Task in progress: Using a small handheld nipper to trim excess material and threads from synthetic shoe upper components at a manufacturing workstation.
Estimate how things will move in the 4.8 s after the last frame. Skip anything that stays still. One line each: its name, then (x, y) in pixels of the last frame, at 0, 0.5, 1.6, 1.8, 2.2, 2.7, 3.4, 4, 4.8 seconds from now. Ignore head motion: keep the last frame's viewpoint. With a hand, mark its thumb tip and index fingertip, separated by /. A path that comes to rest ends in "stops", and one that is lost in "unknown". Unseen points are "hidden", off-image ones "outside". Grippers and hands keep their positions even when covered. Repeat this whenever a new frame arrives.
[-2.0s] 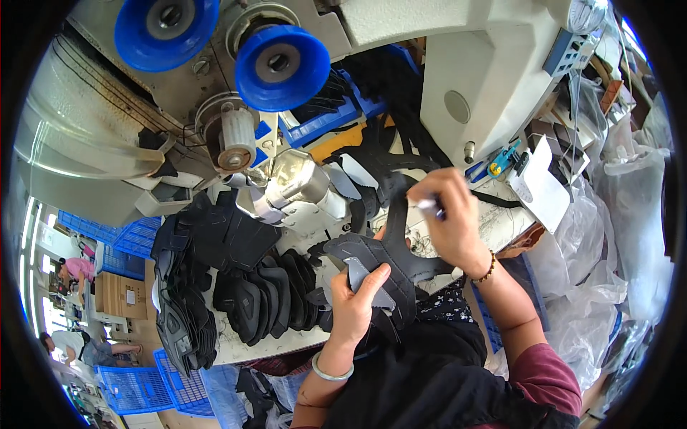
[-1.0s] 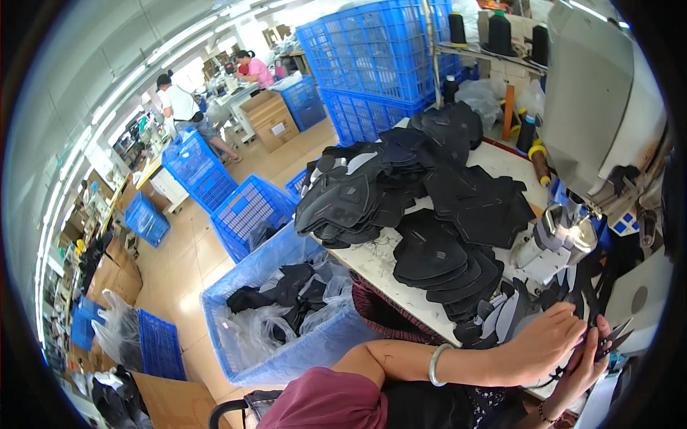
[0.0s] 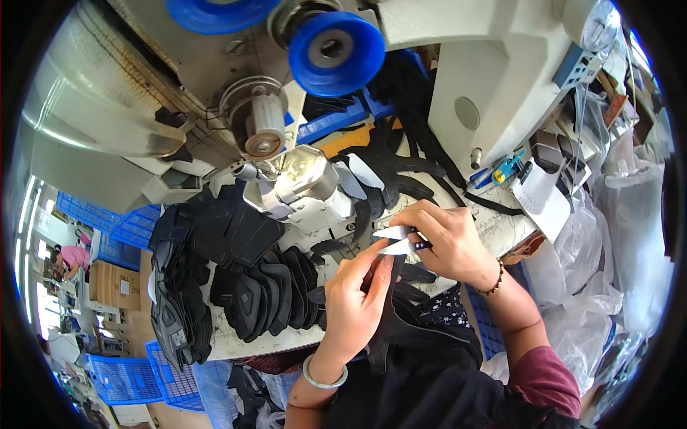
small metal thread nipper with blue handles: (412, 240) (445, 220) (430, 207) (416, 219) (417, 220) (417, 226) (428, 210) (414, 229) (460, 196)
black branched shoe upper with gray patch: (391, 316) (381, 316) (344, 311) (344, 310) (341, 308) (344, 310) (340, 312) (342, 312) (386, 299)
left hand: (389, 261)/(386, 244) (383, 257)/(381, 238) (367, 255)/(380, 247) (369, 253)/(380, 246) (366, 254)/(373, 247) (372, 257)/(382, 251) (362, 256)/(372, 259) (366, 260)/(377, 256) (395, 235)/(412, 253)
right hand: (411, 233)/(402, 218) (409, 227)/(419, 205) (406, 220)/(397, 217) (396, 231)/(393, 225) (398, 229)/(396, 224) (396, 234)/(396, 224) (403, 214)/(402, 215) (392, 237)/(394, 226) (445, 211)/(443, 205)

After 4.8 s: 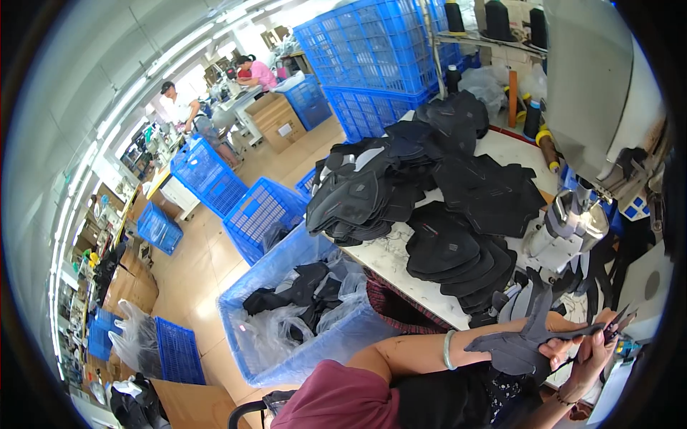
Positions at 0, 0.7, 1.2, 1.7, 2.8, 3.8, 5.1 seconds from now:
small metal thread nipper with blue handles: (613, 330) (620, 334) (608, 341) (607, 341) (602, 339) (608, 312) (581, 333)
black branched shoe upper with gray patch: (524, 347) (536, 350) (522, 358) (522, 348) (416, 271) (515, 362) (529, 360)
left hand: (575, 314)/(577, 334) (584, 329)/(573, 349) (581, 323)/(560, 357) (579, 328)/(561, 354) (450, 220)/(455, 224) (549, 318)/(549, 314) (553, 334)/(560, 313)
right hand: (601, 330)/(602, 326) (604, 331)/(612, 317) (585, 342)/(600, 331) (581, 342)/(592, 330) (583, 338)/(593, 332) (596, 302)/(594, 293) (567, 322)/(582, 311)

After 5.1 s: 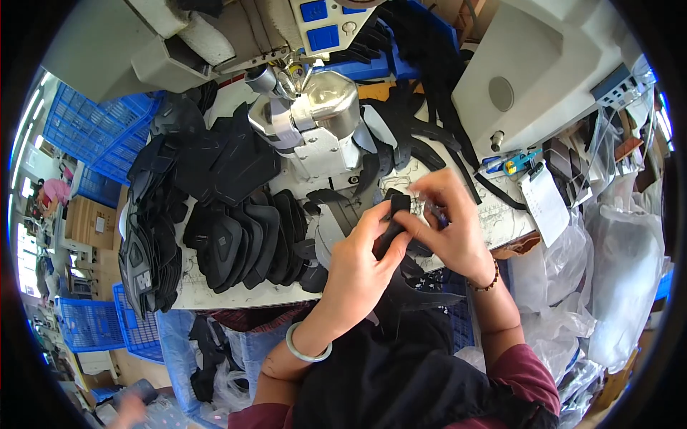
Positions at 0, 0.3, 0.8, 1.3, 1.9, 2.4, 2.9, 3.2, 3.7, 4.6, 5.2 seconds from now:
small metal thread nipper with blue handles: (436, 211) (465, 180) (483, 183) (463, 205) (476, 210) (477, 183) (453, 123) (440, 98) (507, 167) (467, 184) (483, 169)
black branched shoe upper with gray patch: (395, 281) (391, 256) (398, 247) (389, 258) (397, 261) (378, 259) (373, 234) (340, 214) stops
black branched shoe upper with gray patch: (399, 128) (399, 128) (399, 128) (399, 128) (399, 128) (399, 128) (399, 128) (406, 128) (455, 222) (407, 286) (413, 270)
left hand: (401, 236)/(390, 209) (383, 227)/(347, 191) (388, 241)/(388, 215) (375, 249)/(382, 223) (388, 255)/(392, 219) (366, 270)/(364, 245) (352, 216)/(322, 191) (384, 229)/(364, 200) (450, 283)/(493, 238) (425, 211)/(420, 210) (429, 215)/(401, 192)
right hand: (404, 215)/(413, 191) (438, 178)/(432, 184) (449, 175)/(459, 156) (430, 215)/(433, 203) (439, 209)/(445, 203) (455, 179)/(462, 176) (428, 135)/(425, 108) (434, 114)/(440, 104) (489, 181)/(479, 173) (440, 184)/(442, 185) (455, 187)/(454, 193)

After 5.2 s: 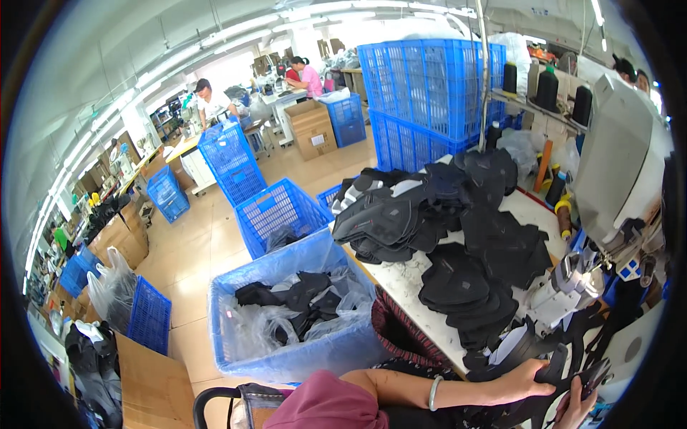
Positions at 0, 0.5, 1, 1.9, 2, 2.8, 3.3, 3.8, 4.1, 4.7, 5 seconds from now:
small metal thread nipper with blue handles: (591, 384) (580, 389) (556, 396) (553, 394) (553, 397) (547, 414) (560, 421) hidden outside (557, 403) (566, 401)
black branched shoe upper with gray patch: (545, 391) (551, 379) (551, 389) (536, 395) (537, 396) (538, 393) (545, 400) (548, 395) (530, 413) stops
left hand: (551, 386)/(548, 364) (541, 377)/(540, 374) (546, 379)/(540, 377) (540, 384)/(530, 381) (540, 385)/(531, 381) (543, 379)/(526, 379) (549, 385)/(537, 388) (551, 373)/(549, 376) (541, 398)/(526, 397) (540, 397)/(534, 397) (540, 396)/(532, 395)
right hand: (574, 383)/(570, 386) (573, 379)/(573, 381) (549, 390)/(560, 382) (540, 402)/(535, 403) (540, 401)/(539, 399) (538, 406)/(552, 392) (560, 414)/(572, 410) unknown

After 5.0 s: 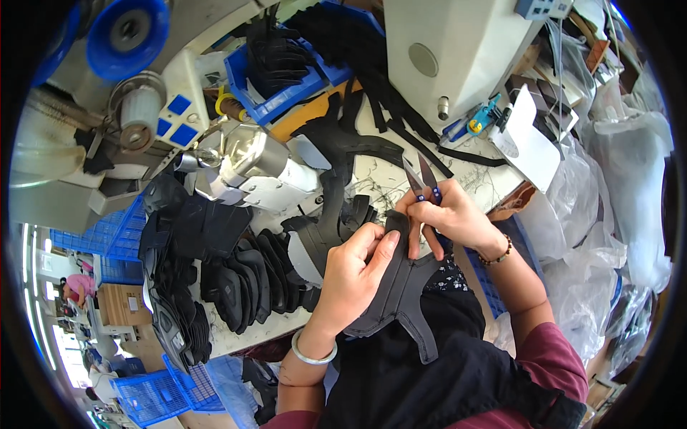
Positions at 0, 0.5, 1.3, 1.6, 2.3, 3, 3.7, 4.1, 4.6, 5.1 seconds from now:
small metal thread nipper with blue handles: (427, 193) (416, 208) (418, 207) (419, 210) (423, 212) (424, 220) (482, 218) (467, 246) (483, 263) (462, 233)
black branched shoe upper with gray patch: (399, 283) (393, 287) (396, 284) (398, 282) (401, 279) (399, 277) (406, 257) (407, 236) (432, 262) (433, 264)
left hand: (394, 237)/(387, 245) (388, 241)/(381, 250) (382, 238)/(381, 248) (384, 235)/(382, 248) (389, 228)/(382, 244) (389, 224)/(379, 240) (379, 217)/(373, 227) (375, 195)/(372, 203) (413, 248)/(415, 225) (419, 253)/(418, 233)
right hand: (412, 208)/(399, 214) (406, 217)/(392, 214) (405, 228)/(400, 224) (406, 228)/(405, 231) (408, 231)/(405, 220) (414, 236)/(417, 239) (449, 221)/(443, 220) (440, 265)/(440, 248) (469, 234)/(459, 225) (437, 218)/(445, 211)

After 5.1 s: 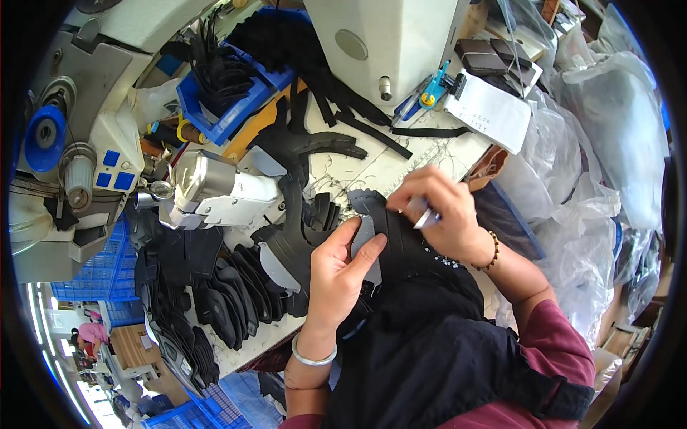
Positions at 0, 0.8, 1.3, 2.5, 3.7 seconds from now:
small metal thread nipper with blue handles: (425, 214) (449, 202) (439, 212) (470, 160) (462, 143)
black branched shoe upper with gray patch: (400, 252) (391, 251) (387, 252) (381, 251) (386, 245)
left hand: (383, 243)/(379, 223) (365, 239)/(361, 226) (380, 247)/(369, 219) (371, 251)/(361, 235) (393, 201)/(386, 193)
right hand: (395, 204)/(401, 196) (419, 221)/(407, 192) (413, 227)/(412, 213) (437, 164)/(445, 151) (431, 137)/(432, 149)

